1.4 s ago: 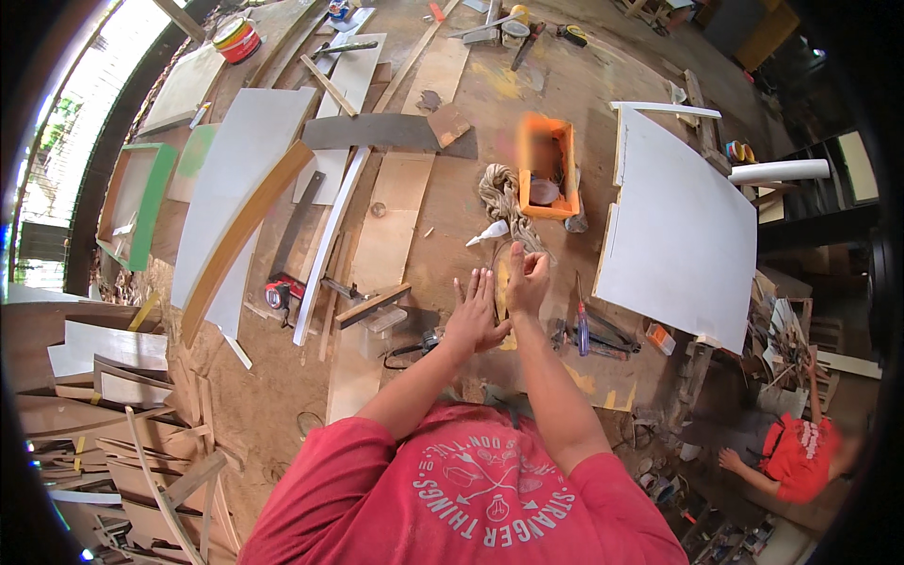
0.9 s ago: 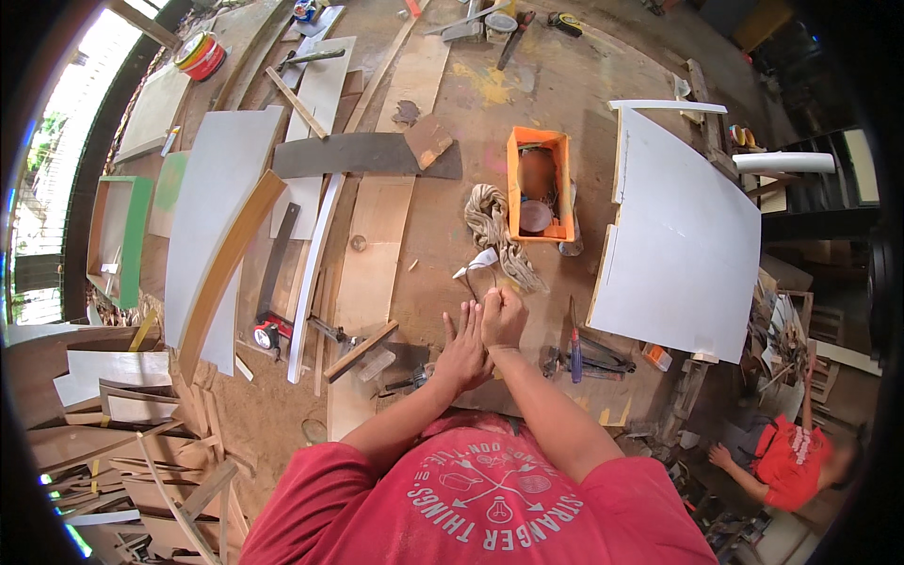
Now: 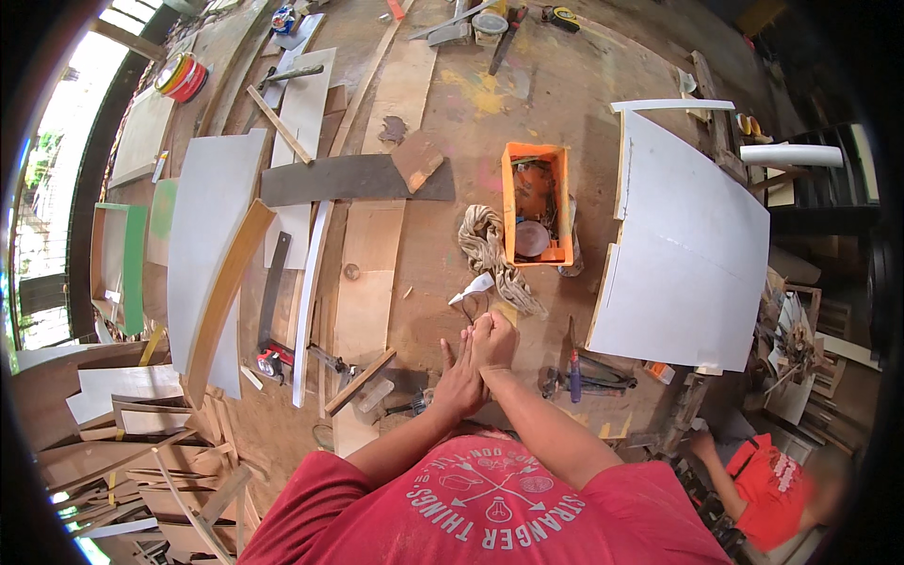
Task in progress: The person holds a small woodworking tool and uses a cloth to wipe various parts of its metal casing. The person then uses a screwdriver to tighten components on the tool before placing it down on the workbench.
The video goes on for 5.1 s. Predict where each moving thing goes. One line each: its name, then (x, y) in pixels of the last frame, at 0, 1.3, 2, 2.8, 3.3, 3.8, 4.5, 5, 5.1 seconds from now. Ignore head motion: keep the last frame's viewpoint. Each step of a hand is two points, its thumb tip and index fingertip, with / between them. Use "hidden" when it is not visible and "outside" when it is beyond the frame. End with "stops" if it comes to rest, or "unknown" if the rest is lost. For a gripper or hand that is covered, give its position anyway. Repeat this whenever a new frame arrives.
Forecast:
trim router with metal casing: (434, 398) (432, 400) (433, 404) (430, 406) (429, 404) (430, 402) (439, 391) (467, 385) (467, 381)
dark metal wrench: (487, 302) (486, 300) hidden hidden hidden hidden (489, 332) (572, 442) (572, 445)
thin dark wrench: (468, 311) (467, 310) (469, 318) hidden hidden hidden hidden (564, 420) (566, 407)
left hand: (495, 377)/(484, 335) (490, 375)/(482, 338) (493, 382)/(483, 344) (494, 386)/(487, 348) (493, 384)/(489, 350) (492, 382)/(486, 348) (499, 365)/(467, 320) (496, 397)/(473, 342) (484, 397)/(469, 353)
right hand: (483, 315)/(482, 326) (483, 309)/(480, 319) (486, 315)/(481, 326) (482, 314)/(479, 325) (478, 316)/(477, 324) (478, 311)/(476, 320) (484, 326)/(491, 316) (620, 408)/(613, 385) (617, 409)/(609, 387)

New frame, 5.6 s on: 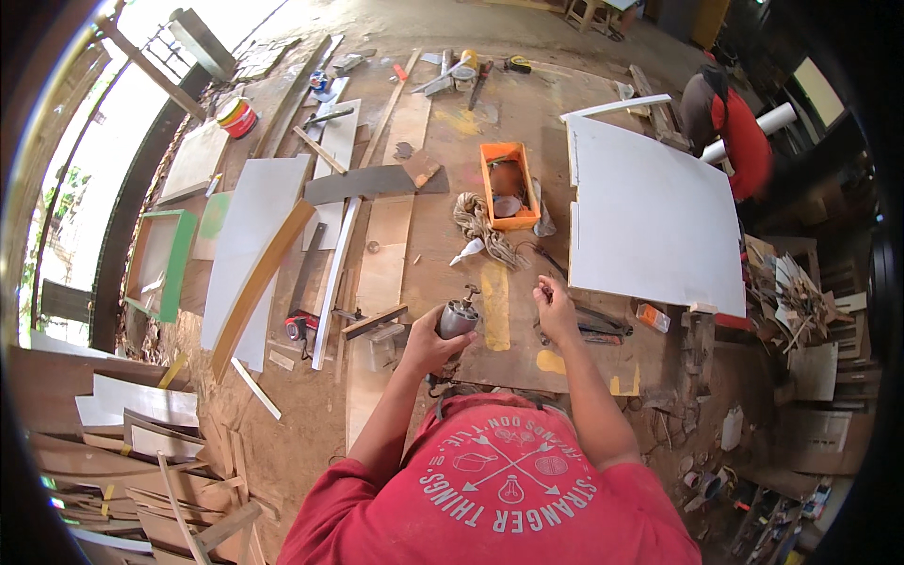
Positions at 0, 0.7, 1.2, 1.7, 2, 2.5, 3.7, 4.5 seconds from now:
trim router with metal casing: (456, 323) (440, 343) (452, 341) (462, 336) (459, 334) (450, 333) (450, 336) (443, 369)
clear plastic router base: (386, 339) (386, 339) (386, 339) (386, 339) (386, 339) (386, 339) (390, 333) (386, 319)
router edge guide with wooden fence: (374, 321) (374, 321) (374, 321) (374, 321) (374, 321) (374, 321) (388, 318) (370, 292)
dark metal wrench: (541, 308) (517, 301) stops
left hand: (475, 337)/(459, 310) (430, 335)/(414, 292) (441, 336)/(427, 293) (450, 329)/(428, 290) (449, 327)/(428, 291) (442, 322)/(421, 293) (404, 344)/(375, 324) (409, 332)/(405, 310)
right hand: (535, 290)/(543, 277) (451, 399)/(447, 341) (463, 398)/(458, 341) (470, 394)/(467, 338) (467, 394)/(464, 340) (460, 390)/(457, 343) (458, 392)/(461, 349) (459, 416)/(459, 370)

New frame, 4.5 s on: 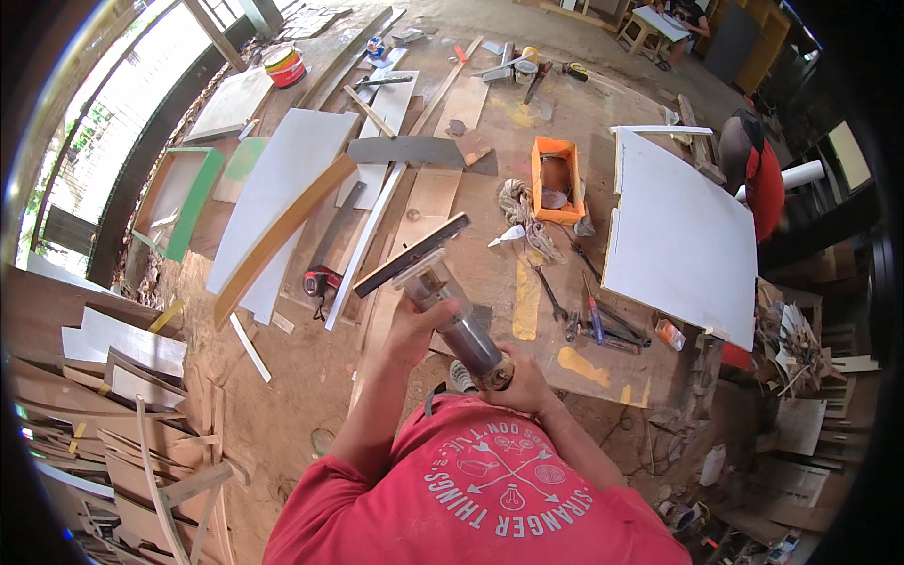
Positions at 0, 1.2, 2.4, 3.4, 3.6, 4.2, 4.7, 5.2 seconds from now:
trim router with metal casing: (473, 347) (497, 325) (472, 309) (491, 336) (486, 340) (481, 335) (480, 335) (481, 343)
clear plastic router base: (429, 282) (488, 274) (454, 250) (474, 282) (466, 286) (459, 289) (466, 287) (476, 283)
router edge guide with wooden fence: (411, 256) (478, 247) (466, 224) (486, 255) (482, 260) (474, 265) (481, 261) (483, 255)
left hand: (451, 301)/(447, 279) (511, 313)/(506, 283) (445, 270)/(481, 275) (468, 291)/(499, 308) (463, 297)/(492, 312) (457, 297)/(485, 312) (461, 297)/(491, 315) (465, 303)/(496, 319)
right hand: (483, 398)/(487, 351) (498, 382)/(488, 338) (511, 295)/(510, 271) (494, 309)/(491, 294) (487, 313)/(487, 301) (484, 316)/(482, 302) (488, 314)/(488, 300) (487, 288)/(492, 279)

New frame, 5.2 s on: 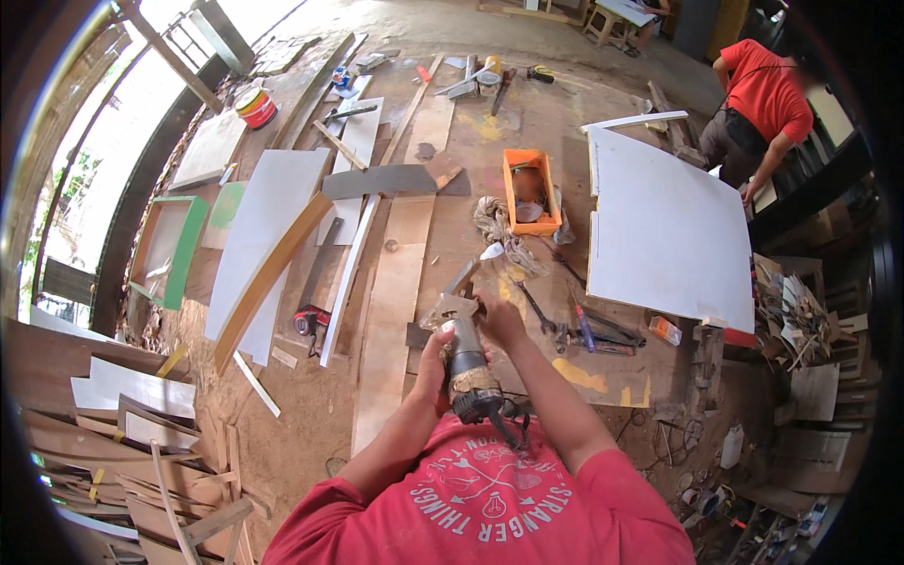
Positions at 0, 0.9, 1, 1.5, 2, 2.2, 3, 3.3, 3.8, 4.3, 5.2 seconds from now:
trim router with metal casing: (468, 367) (445, 328) (445, 326) (411, 348) (398, 353) (406, 352) (398, 361) (398, 365) (397, 373) (401, 374) (429, 329)
clear plastic router base: (453, 311) (422, 290) (423, 289) (389, 305) (382, 314) (396, 308) (392, 308) (394, 311) (398, 321) (404, 324) (431, 300)
router edge guide with wooden fence: (463, 278) (475, 294) stops
screwdriver with blue and red handle: (583, 325) (583, 325) (583, 325) (583, 325) (584, 320) (586, 318) (464, 349) (469, 356) (468, 366) (479, 370) (525, 350)
left hand: (447, 330)/(480, 342) (424, 318)/(438, 306) (435, 323)/(436, 302) (398, 324)/(415, 322) (381, 330)/(404, 334) (392, 327)/(415, 329) (398, 333)/(423, 337) (403, 336)/(423, 334) (409, 346)/(421, 333) (419, 349)/(429, 333) (458, 319)/(434, 309)
right hand: (471, 310)/(476, 300) (450, 372)/(460, 319) (453, 375)/(465, 314) (497, 349)/(497, 335) (584, 332)/(594, 327) (585, 327)/(595, 321) (489, 361)/(483, 338) (495, 361)/(498, 343) (489, 366)/(494, 365) (496, 356)/(494, 381) (532, 335)/(529, 352)

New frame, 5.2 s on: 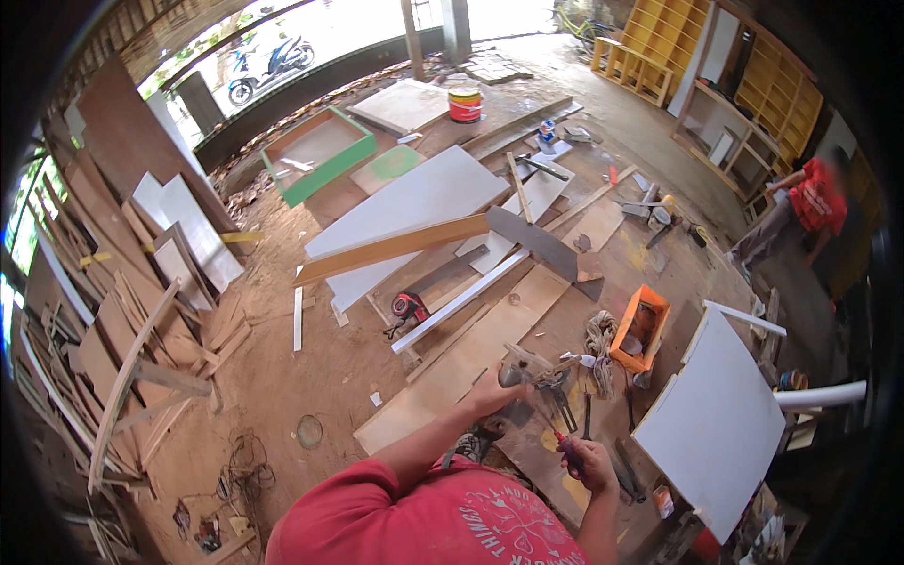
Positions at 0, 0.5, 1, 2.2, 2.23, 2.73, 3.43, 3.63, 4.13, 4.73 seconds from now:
clear plastic router base: (523, 363) (516, 352) (509, 350) stops
red and black tape measure: (405, 307) (405, 307) (405, 307) (405, 307) (405, 307) (405, 307) (387, 312) (352, 383) (345, 527) outside
left hand: (529, 391)/(510, 370) (531, 375)/(496, 364) (499, 399)/(469, 373) (384, 526)/(378, 525) (380, 521)/(373, 520) (348, 391)/(347, 387) (394, 323)/(388, 304) (345, 386)/(350, 378) (346, 517)/(346, 523) outside
right hand: (574, 439)/(560, 450) (569, 457)/(582, 451) (565, 447)/(575, 438) (460, 334)/(455, 326) (460, 329)/(455, 322) (465, 325)/(462, 318) (465, 328)/(462, 316) (461, 324)/(457, 315) (469, 319)/(461, 312) (389, 378)/(386, 370)

